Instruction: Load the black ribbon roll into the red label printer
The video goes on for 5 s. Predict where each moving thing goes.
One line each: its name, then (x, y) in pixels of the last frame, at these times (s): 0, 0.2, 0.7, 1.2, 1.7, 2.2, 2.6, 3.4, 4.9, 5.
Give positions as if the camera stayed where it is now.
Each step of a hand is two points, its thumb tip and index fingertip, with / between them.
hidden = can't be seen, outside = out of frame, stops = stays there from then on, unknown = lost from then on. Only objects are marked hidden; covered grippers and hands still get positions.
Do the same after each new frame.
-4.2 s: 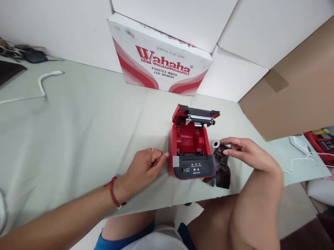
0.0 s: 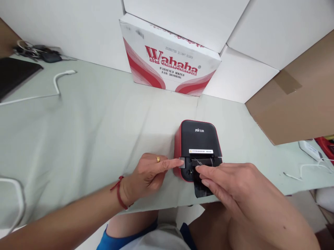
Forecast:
black ribbon roll with longer tail: (203, 181) (203, 181) (195, 144) (209, 161) (232, 189) stops
black ribbon roll with shorter tail: (216, 185) (216, 185) (216, 185) (216, 185) (220, 153) (252, 197) (192, 144) (194, 147) (202, 165) (202, 165)
left hand: (164, 164)/(187, 163) (163, 165)/(185, 162) (164, 168)/(187, 162) (166, 169)/(187, 162) (165, 169)/(186, 162) (166, 168)/(187, 162) (167, 167)/(187, 161) (170, 184)/(196, 171) (164, 166)/(184, 148) (165, 167)/(184, 153)
right hand: (208, 178)/(197, 181) (204, 159)/(195, 161) (200, 146)/(193, 144) unknown

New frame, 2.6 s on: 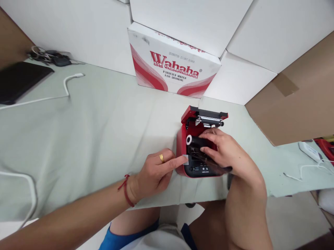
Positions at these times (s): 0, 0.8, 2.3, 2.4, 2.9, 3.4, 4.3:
black ribbon roll with shorter tail: (195, 142) (195, 146) (203, 163) (203, 163) (203, 163) (196, 145) (222, 149)
left hand: (170, 165)/(190, 159) (173, 181)/(198, 168) (167, 164)/(187, 146) (168, 164)/(187, 151) (170, 165)/(190, 164) (170, 169)/(189, 163) (171, 158)/(175, 159)
right hand: (204, 146)/(197, 140) (204, 146)/(195, 144) (218, 150)/(209, 155) (218, 149)/(209, 155) (215, 185)/(201, 182) (204, 143)/(196, 142) (226, 150)/(220, 146)

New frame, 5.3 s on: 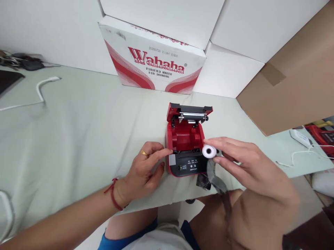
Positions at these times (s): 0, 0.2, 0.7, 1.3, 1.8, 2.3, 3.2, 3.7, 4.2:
black ribbon roll with longer tail: (211, 152) (192, 143) (183, 145) (197, 168) (197, 168) (197, 168) (184, 142) (227, 142) (216, 172)
black ribbon roll with shorter tail: (204, 181) (204, 181) (204, 181) (204, 181) (204, 181) (204, 181) (204, 181) (204, 181) (213, 149)
left hand: (160, 162)/(173, 153) (159, 164)/(173, 152) (163, 173)/(185, 170) (158, 168)/(170, 153) (157, 163)/(174, 152) (156, 160)/(174, 162) (156, 163)/(173, 160) (157, 164)/(174, 159) (159, 164)/(176, 159)
right hand: (218, 157)/(201, 144) (197, 145)/(184, 137) (188, 138)/(180, 141) (206, 134)/(200, 126) (203, 147)/(196, 150) (209, 157)/(196, 151) (191, 142)/(184, 141) (231, 144)/(227, 139) (214, 155)/(208, 150)

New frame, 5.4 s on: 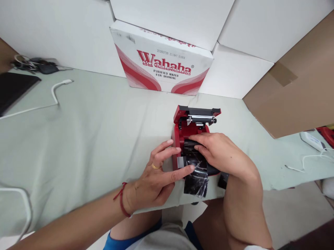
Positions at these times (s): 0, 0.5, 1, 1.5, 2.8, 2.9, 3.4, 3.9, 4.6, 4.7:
black ribbon roll with longer tail: (223, 181) (223, 181) (223, 181) (223, 181) (228, 152) (229, 151) (232, 163) stops
black ribbon roll with shorter tail: (192, 145) (192, 144) (192, 143) (192, 143) (192, 143) (192, 143) (192, 143) (196, 139) (225, 131) (220, 134)
left hand: (169, 175)/(192, 170) (169, 176)/(193, 172) (173, 177)/(194, 177) (165, 165)/(183, 152) (167, 166)/(184, 163) (168, 170)/(184, 162) (177, 175)/(192, 168) (173, 175)/(186, 160) (173, 174)/(187, 163) (173, 174)/(188, 163)
right hand: (199, 145)/(187, 143) (201, 141)/(190, 138) (207, 125)/(199, 114) (211, 153)/(200, 155) (232, 145)/(226, 140) (230, 149)/(225, 142) (219, 155)/(209, 147) (211, 136)/(202, 136) (249, 128)/(242, 127) (230, 148)/(222, 147)

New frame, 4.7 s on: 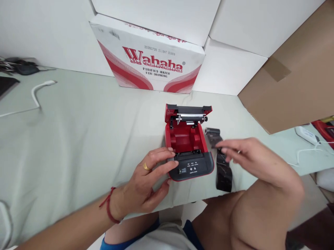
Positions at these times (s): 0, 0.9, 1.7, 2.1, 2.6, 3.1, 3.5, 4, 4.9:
black ribbon roll with longer tail: (224, 163) (210, 159) (196, 171) (196, 171) (196, 171) (196, 171) (196, 171) (183, 145) hidden
left hand: (164, 177)/(179, 166) (161, 175)/(177, 162) (162, 182)/(184, 173) (161, 181)/(182, 175) (156, 163)/(165, 142) (156, 165)/(173, 164) (160, 160)/(173, 167) (154, 162)/(173, 164) (155, 159)/(166, 155)
right hand: (223, 147)/(216, 146) (221, 165)/(200, 152) (194, 129)/(182, 126) (202, 125)/(195, 119) (203, 151)/(207, 167) (206, 154)/(198, 159) (206, 168)/(198, 178) (193, 142)/(186, 145) unknown

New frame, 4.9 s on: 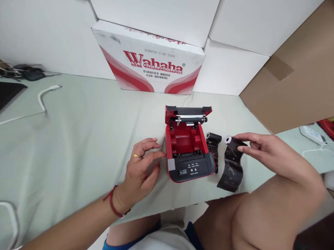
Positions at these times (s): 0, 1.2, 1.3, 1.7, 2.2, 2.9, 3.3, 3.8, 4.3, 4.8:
black ribbon roll with shorter tail: (214, 140) (187, 145) (184, 145) (188, 166) (188, 166) (188, 166) (188, 166) (188, 166) (184, 142) (190, 148)
left hand: (156, 161)/(167, 156) (161, 178)/(177, 164) (163, 181)/(181, 168) (164, 184)/(187, 177) (159, 178)/(169, 166) (159, 169)/(175, 166) (158, 168)/(176, 166) (159, 163)/(174, 166) (156, 160)/(161, 156) (158, 163)/(155, 167)

